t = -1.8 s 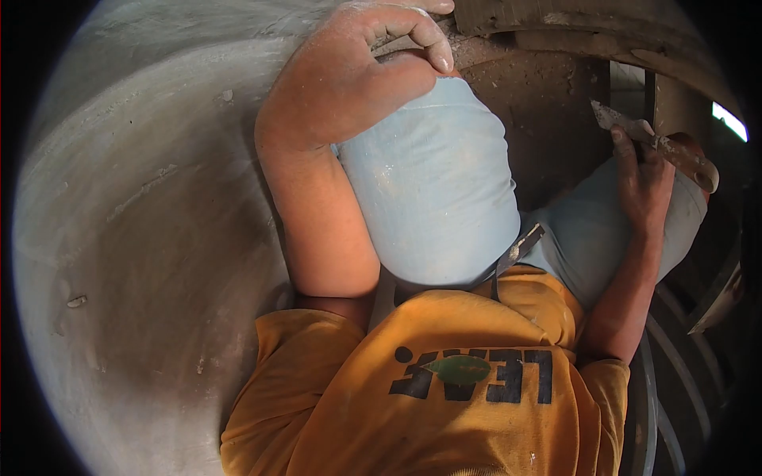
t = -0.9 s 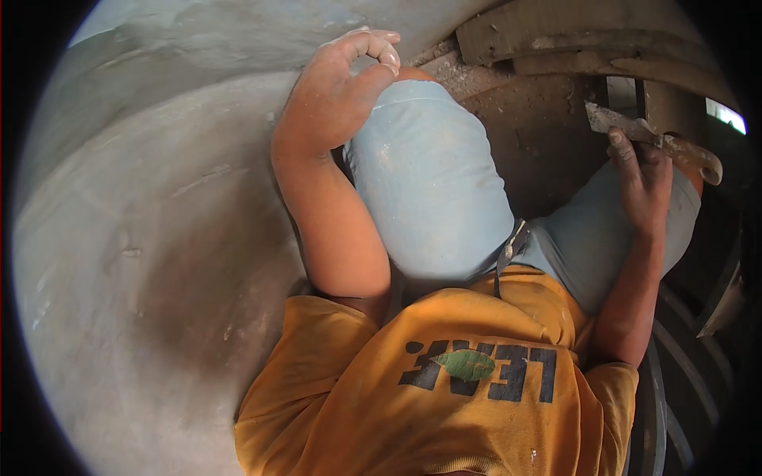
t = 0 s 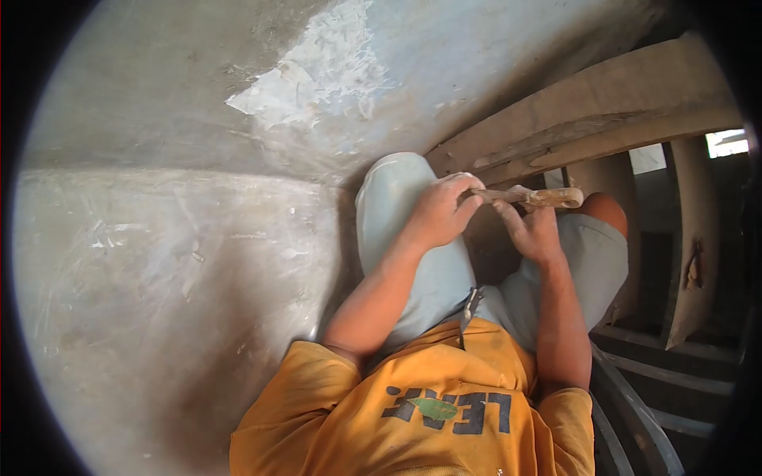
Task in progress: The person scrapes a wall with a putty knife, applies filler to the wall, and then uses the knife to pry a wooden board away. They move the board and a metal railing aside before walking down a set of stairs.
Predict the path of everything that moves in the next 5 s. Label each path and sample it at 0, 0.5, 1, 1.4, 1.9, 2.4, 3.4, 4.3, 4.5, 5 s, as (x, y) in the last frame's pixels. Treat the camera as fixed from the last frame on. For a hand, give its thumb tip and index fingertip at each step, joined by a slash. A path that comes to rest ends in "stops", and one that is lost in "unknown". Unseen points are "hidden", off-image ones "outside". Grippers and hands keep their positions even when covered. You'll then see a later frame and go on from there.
putty knife with wooden handle: (524, 198) (518, 187) (514, 199) (509, 206) (483, 150) (495, 105) (514, 75) (557, 45) (586, 29) (648, 0)
left hand: (479, 199)/(480, 190) (470, 196)/(470, 187) (468, 205)/(470, 195) (462, 189)/(466, 176) (428, 172)/(404, 148) (434, 175)/(420, 152) (437, 163)/(436, 155) (440, 161)/(440, 159) stops
right hand: (500, 206)/(501, 200) (534, 179)/(537, 169) (535, 192)/(530, 186) (557, 226)/(520, 198) (479, 177)/(478, 156) (485, 109)/(493, 104) (509, 86)/(522, 73) (528, 49)/(554, 45) (570, 33)/(574, 35) (634, 3)/(640, 1)

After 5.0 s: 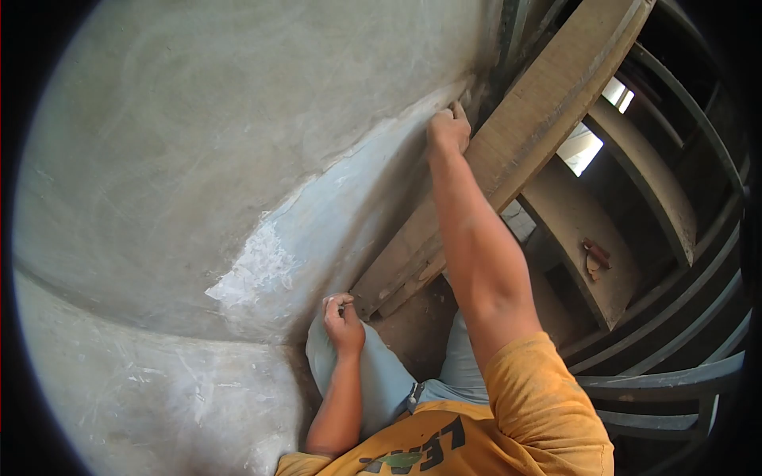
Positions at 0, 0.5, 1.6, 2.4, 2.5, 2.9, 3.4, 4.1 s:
putty knife with wooden handle: (460, 101) (458, 115) (457, 109) (461, 97) (465, 101) (451, 101) (424, 191) (467, 224)
left hand: (347, 303)/(349, 301) (349, 307)/(351, 305) (352, 302)/(354, 302) (353, 304)/(355, 304) (352, 303)/(355, 304) (353, 302)/(355, 302) (353, 303)/(355, 302) (358, 313)/(360, 311)
right hand: (447, 116)/(456, 105) (445, 119)/(458, 115) (445, 115)/(454, 109) (450, 109)/(463, 100) (450, 110)/(462, 103) (440, 118)/(455, 104) (394, 212)/(423, 185) (458, 255)/(491, 216)

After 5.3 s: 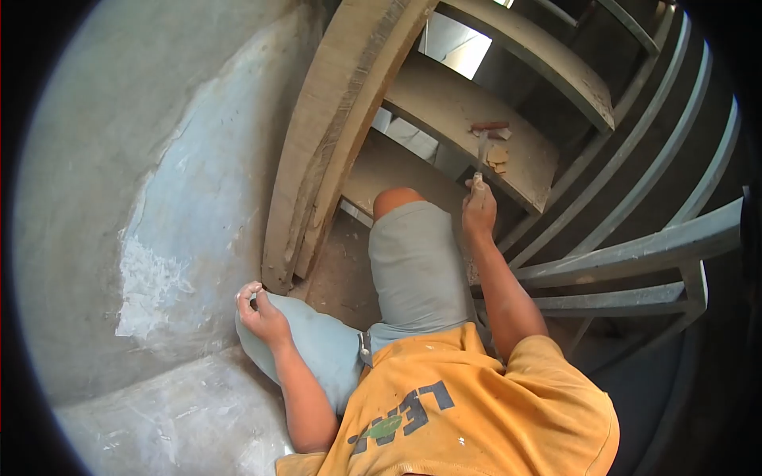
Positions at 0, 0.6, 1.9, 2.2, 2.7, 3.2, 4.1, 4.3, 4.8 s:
putty knife with wooden handle: (480, 167) (485, 164) (478, 154) (417, 167) (303, 289) (298, 297) (302, 292) (304, 280) (316, 253)
right hand: (477, 180)/(463, 188) (484, 183)/(471, 194) (474, 173)/(469, 179) (413, 180)/(407, 183) (315, 298)/(320, 297) (317, 302)/(324, 299) (316, 299)/(325, 294) (314, 290)/(323, 288) (323, 272)/(329, 265)

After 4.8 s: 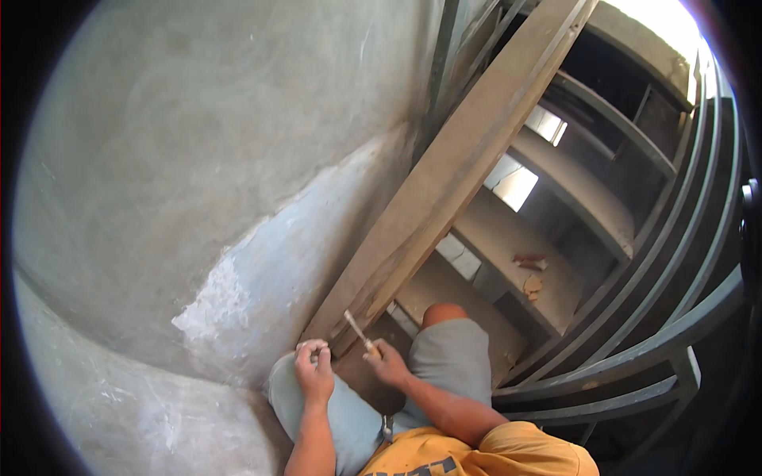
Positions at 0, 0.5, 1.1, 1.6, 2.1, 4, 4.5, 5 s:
putty knife with wooden handle: (363, 337) (356, 348) (358, 343) (441, 287) (494, 282) hidden hidden hidden
folded reddish sandpaper: (530, 262) (530, 262) (530, 262) (530, 262) (530, 262) hidden (477, 300) (530, 146)
right hand: (365, 354)/(371, 351) (363, 366)/(367, 357) (363, 359)/(369, 350) (426, 306)/(428, 303) (482, 291)/(488, 294) unknown

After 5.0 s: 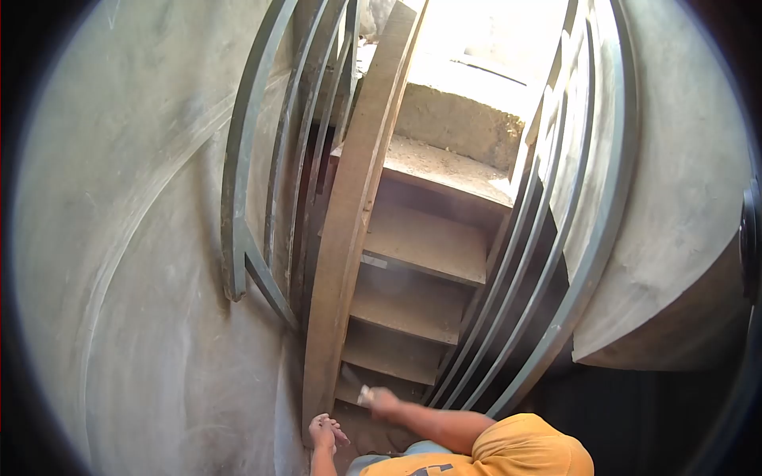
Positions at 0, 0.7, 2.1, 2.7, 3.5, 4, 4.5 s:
folded reddish sandpaper: (355, 381) hidden (654, 414) (660, 366) (649, 359) (690, 355) (671, 339)
left hand: (328, 420)/(328, 415) (323, 434)/(322, 429) (544, 400)/(551, 375) (552, 357)/(541, 330) (543, 358)/(542, 332) (539, 358)/(542, 327) (549, 362)/(539, 326)
right hand: (358, 396)/(364, 398) (393, 407)/(396, 396) (638, 420)/(641, 416) (637, 382)/(647, 372) (639, 376)/(645, 361) (663, 355)/(674, 346) (667, 353)/(679, 340)

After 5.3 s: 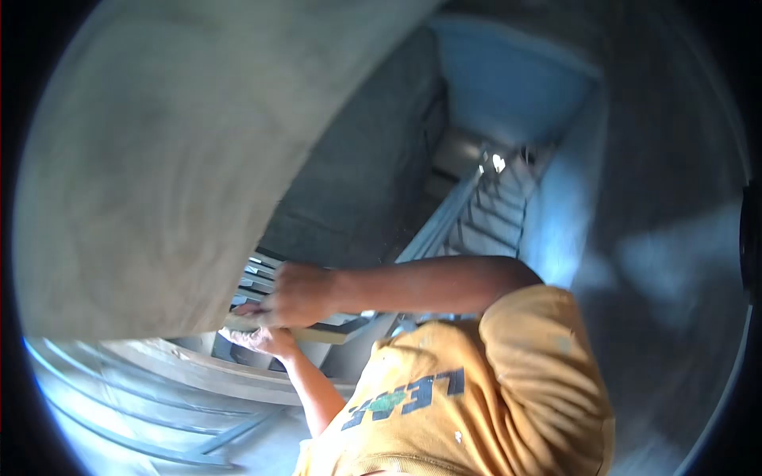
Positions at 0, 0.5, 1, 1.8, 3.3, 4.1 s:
folded reddish sandpaper: (507, 266) (552, 273) (547, 287) (546, 236) (540, 196) hidden
left hand: (264, 304)/(225, 312) (410, 282)/(392, 258) (435, 224)/(429, 219) (458, 196)/(454, 195) (485, 162)/(477, 162) (491, 148)/(484, 144)
right hand: (271, 303)/(246, 300) (548, 269)/(548, 267) (546, 283)/(545, 283) (545, 228)/(545, 230) (540, 193)/(540, 195) (539, 164)/(539, 166)

